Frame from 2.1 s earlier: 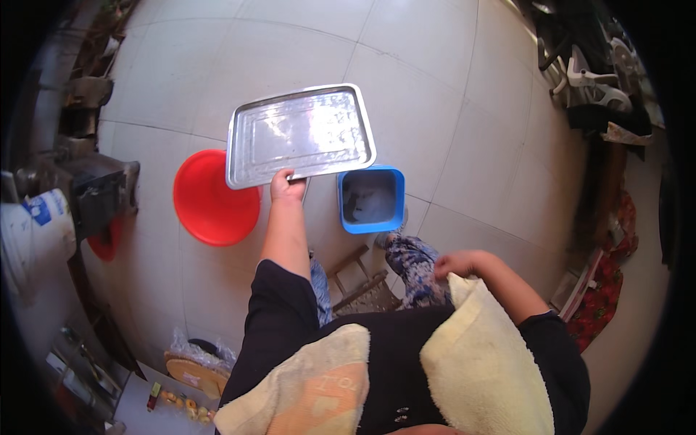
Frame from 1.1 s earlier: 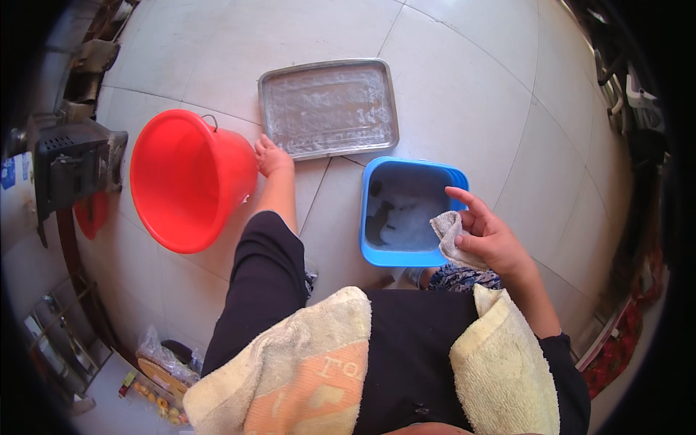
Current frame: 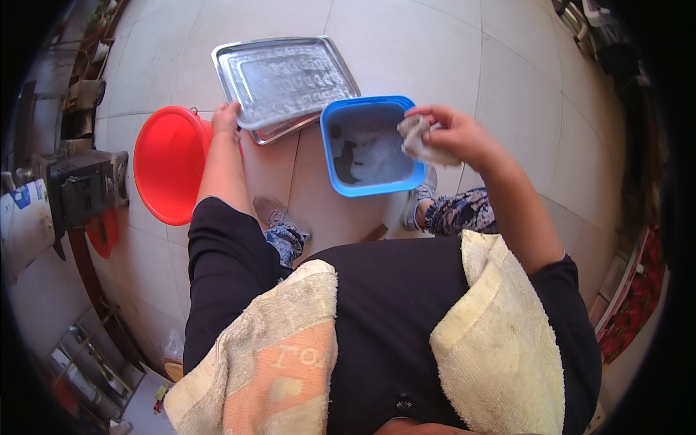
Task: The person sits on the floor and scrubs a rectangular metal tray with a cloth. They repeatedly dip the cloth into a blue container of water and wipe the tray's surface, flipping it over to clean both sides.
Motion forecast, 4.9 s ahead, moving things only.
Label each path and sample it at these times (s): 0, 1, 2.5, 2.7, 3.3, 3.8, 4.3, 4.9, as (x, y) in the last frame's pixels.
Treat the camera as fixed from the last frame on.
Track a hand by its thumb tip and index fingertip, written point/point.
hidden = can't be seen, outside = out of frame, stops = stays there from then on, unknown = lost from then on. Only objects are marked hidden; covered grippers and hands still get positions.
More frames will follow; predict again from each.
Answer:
rectangular metal tray: (283, 80) (294, 180) (312, 190) (316, 191) (314, 196) (310, 197) (320, 189) (321, 199)
small gray cleaning cloth: (420, 140) (400, 115) (258, 233) (307, 209) (305, 240) (269, 262) (276, 257) (268, 247)
left hand: (238, 102)/(237, 103) (231, 228)/(225, 190) (228, 207)/(229, 185) (233, 205)/(235, 183) (232, 215)/(233, 193) (231, 220)/(229, 199) (240, 212)/(242, 196) (222, 218)/(255, 195)
right hand: (427, 139)/(410, 116) (402, 131)/(396, 120) (268, 247)/(262, 245) (316, 216)/(316, 215) (327, 243)/(311, 243) (301, 280)/(272, 276) (312, 270)/(277, 264) (287, 270)/(270, 254)

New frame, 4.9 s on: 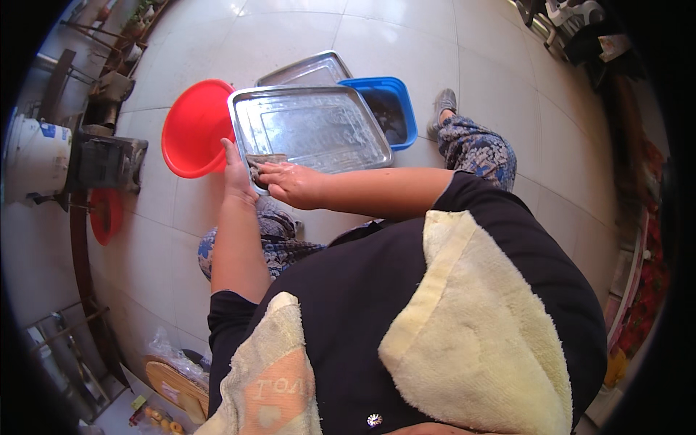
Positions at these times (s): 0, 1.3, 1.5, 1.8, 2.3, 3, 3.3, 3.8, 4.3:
small gray cleaning cloth: (260, 170) (250, 97) (324, 95) (243, 123) (246, 133) (328, 130) (256, 163) (265, 175) (301, 168)
left hand: (226, 138)/(255, 130) (251, 145)/(249, 132) (252, 145)/(250, 130) (245, 145)/(241, 131) (245, 143)/(244, 128) (241, 147)/(242, 134) stops
right hand: (273, 191)/(260, 180) (258, 99)/(254, 98) (332, 92)/(331, 95) (246, 123)/(245, 122) (252, 134)/(253, 132) (329, 130)/(330, 132) (269, 164)/(267, 162) (273, 181)/(272, 177) (303, 177)/(303, 175)

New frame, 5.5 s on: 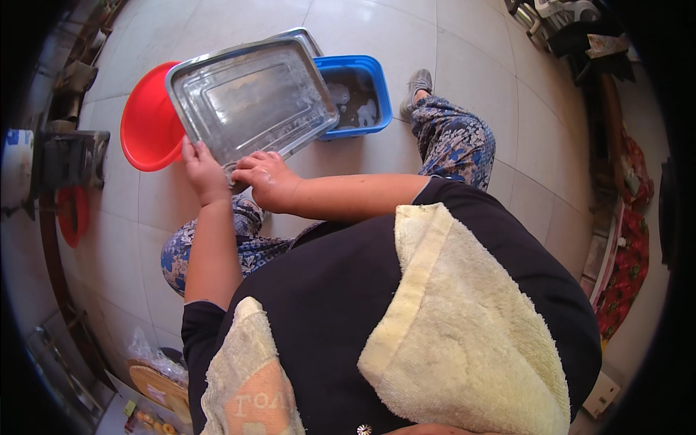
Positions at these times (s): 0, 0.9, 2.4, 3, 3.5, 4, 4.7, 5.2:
rectangular metal tray: (252, 102) (252, 100) (273, 109) (266, 121) (263, 120) (253, 116) stops
small gray cleaning cloth: (236, 176) hidden (213, 119) (247, 75) (263, 87) (278, 88) (234, 114) (290, 79)
left hand: (197, 141)/(189, 133) (199, 137)/(206, 125) (205, 123)/(211, 124) (208, 132)/(211, 131) (202, 132)/(206, 129) (204, 132)/(202, 127) (213, 148)/(203, 144) (219, 143)/(209, 140)
right hand: (257, 181)/(237, 179) (341, 124)/(347, 121) (215, 124)/(211, 116) (249, 81)/(245, 79) (267, 95)/(260, 91) (274, 91)/(275, 90) (241, 130)/(234, 114) (286, 89)/(285, 82)

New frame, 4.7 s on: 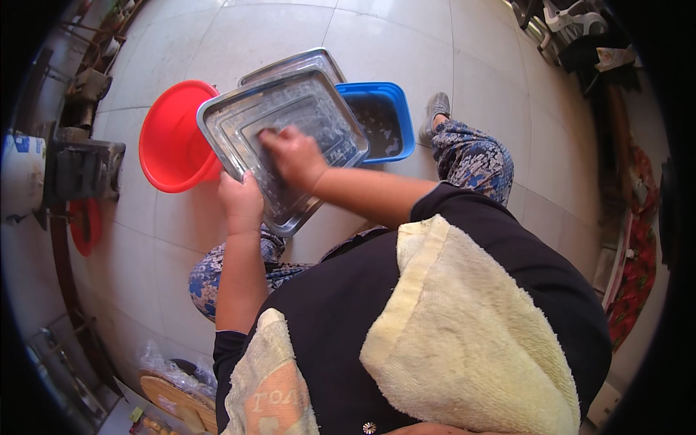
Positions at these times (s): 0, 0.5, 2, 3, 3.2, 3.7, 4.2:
small gray cleaning cloth: (268, 137) (321, 103) (299, 177) (337, 160) (350, 146) (337, 169) (370, 147)
left hand: (247, 170)/(236, 165) (253, 166)/(242, 161) (249, 164)/(255, 174) (247, 165)/(250, 177) (242, 161)/(248, 168) (240, 171)/(247, 178) (208, 155)/(231, 152)
right hand: (275, 153)/(267, 136) (317, 114)/(316, 106) (307, 182)/(302, 174) (345, 174)/(338, 164) (352, 162)/(344, 152) (338, 173)/(335, 165) (378, 146)/(375, 144)

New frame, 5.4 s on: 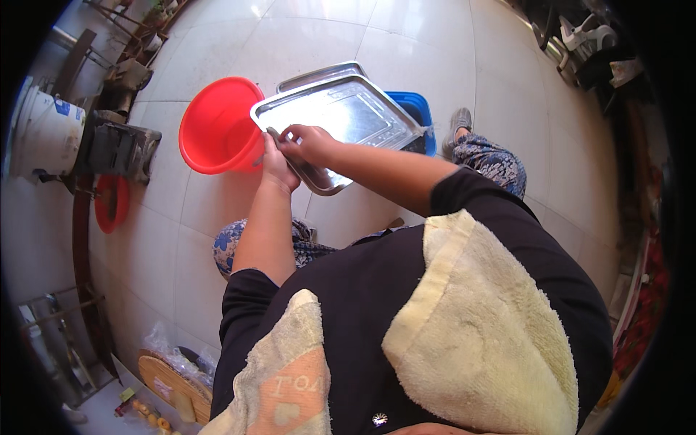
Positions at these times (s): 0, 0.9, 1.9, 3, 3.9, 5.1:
rectangular metal tray: (336, 124) (336, 157) (335, 151) (327, 145) (331, 144) (330, 157)
small gray cleaning cloth: (278, 138) (284, 157) (274, 120) (264, 115) (306, 194) (372, 122)
left hand: (261, 133)/(291, 127) (289, 167)/(282, 148) (289, 163)/(280, 148) (251, 131)/(278, 122) (279, 150)/(286, 154) (283, 163)/(279, 160)
right hand: (283, 150)/(284, 141) (296, 163)/(285, 157) (283, 134)/(276, 129) (257, 114)/(267, 115) (319, 207)/(318, 197) (362, 130)/(365, 129)

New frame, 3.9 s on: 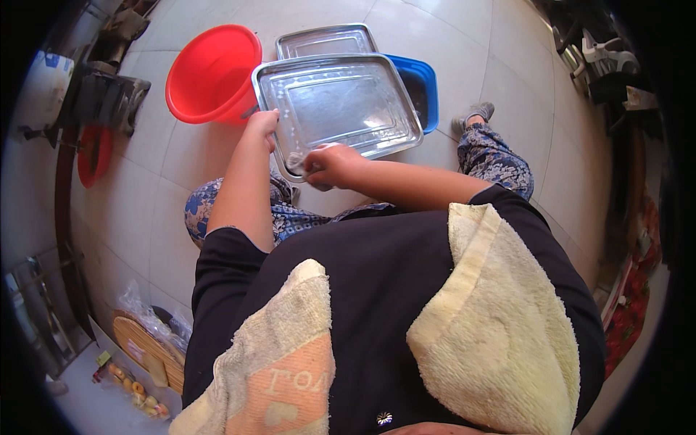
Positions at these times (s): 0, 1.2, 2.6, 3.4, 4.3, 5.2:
rectangular metal tray: (336, 111) (333, 125) (344, 127) (336, 128) (337, 131) (346, 127)
small gray cleaning cloth: (300, 163) (386, 95) (284, 97) (351, 80) (300, 78) (298, 66)
left hand: (277, 110)/(284, 115) (279, 125)/(276, 122) (275, 107)/(276, 108) (281, 118)/(271, 103) (279, 121)/(268, 108) (292, 111)/(277, 95)
right hand: (312, 181)/(313, 169) (373, 102)/(376, 101) (293, 121)/(280, 106) (353, 89)/(345, 82) (313, 91)/(304, 83) (304, 55)/(320, 58)

